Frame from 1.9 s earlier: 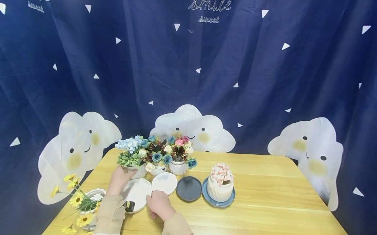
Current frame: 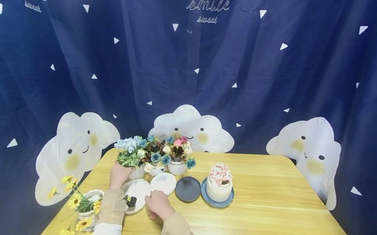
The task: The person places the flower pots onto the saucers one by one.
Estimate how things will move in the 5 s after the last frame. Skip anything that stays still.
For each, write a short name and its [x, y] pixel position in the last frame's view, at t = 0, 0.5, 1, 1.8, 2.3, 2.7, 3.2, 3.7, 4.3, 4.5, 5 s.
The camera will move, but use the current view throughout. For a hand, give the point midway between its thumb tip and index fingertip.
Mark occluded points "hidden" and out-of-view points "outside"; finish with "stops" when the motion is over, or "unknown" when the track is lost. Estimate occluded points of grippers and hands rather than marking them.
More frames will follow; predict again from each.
white pot of light blue hydrangeas: [131, 159] [130, 159] [127, 157] [122, 151] [122, 151] [122, 154] [121, 161] [123, 168] [128, 176] [128, 178] [131, 180]
left hand: [127, 166] [126, 167] [123, 164] [117, 158] [118, 158] [117, 161] [116, 168] [118, 175] [121, 183] [122, 185] [124, 188]

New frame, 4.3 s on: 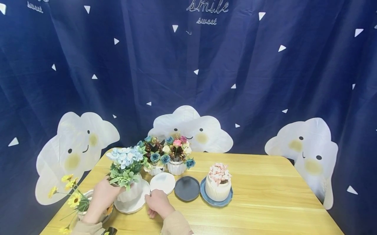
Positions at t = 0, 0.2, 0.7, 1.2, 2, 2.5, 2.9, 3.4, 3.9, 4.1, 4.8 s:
white pot of light blue hydrangeas: [127, 175] [128, 177] [131, 179] [131, 180] stops
left hand: [121, 183] [122, 184] [124, 187] [126, 188] [129, 189] [124, 189] [122, 190] [122, 190] [112, 186] [107, 181] [103, 173]
right hand: [146, 202] [145, 202] [145, 203] [146, 202] [146, 202] [146, 202] [146, 203] [146, 202] [146, 203] [145, 202] [155, 198]

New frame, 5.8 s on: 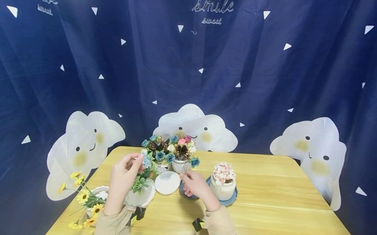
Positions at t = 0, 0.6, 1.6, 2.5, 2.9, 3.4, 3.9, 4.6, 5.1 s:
small white saucer: [167, 183] [167, 183] [167, 183] [167, 183] [167, 185] [167, 192] [166, 199] stops
left hand: [142, 158] [165, 163] [162, 170] [156, 167] [155, 167] [155, 167] [156, 170] [161, 169] [157, 163]
right hand: [180, 180] [177, 182] [170, 192] [170, 196] [170, 198] [175, 205] stops

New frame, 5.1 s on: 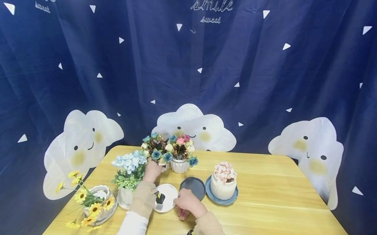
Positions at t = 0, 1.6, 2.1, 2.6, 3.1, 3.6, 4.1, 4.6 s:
white pot of teal and cream roses: [158, 153] hidden [157, 152] [157, 152] [158, 149] [159, 143] [159, 140] [160, 138]

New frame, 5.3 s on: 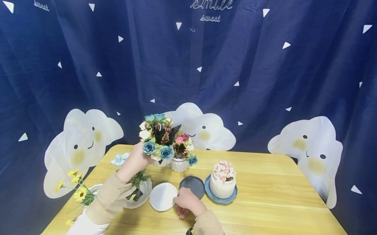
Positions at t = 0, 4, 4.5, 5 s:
white pot of teal and cream roses: [158, 142] [159, 184] hidden hidden
left hand: [152, 152] [154, 195] unknown

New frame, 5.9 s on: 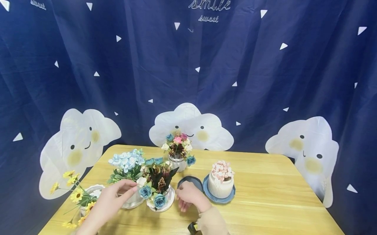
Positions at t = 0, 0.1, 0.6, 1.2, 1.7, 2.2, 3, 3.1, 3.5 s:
left hand: [136, 188] [133, 183] [124, 173] [135, 160] [159, 161] [191, 174] [198, 203] [196, 203] [190, 206]
right hand: [175, 198] [177, 196] [189, 181] [216, 167] [238, 164] [251, 164] [247, 163] stops

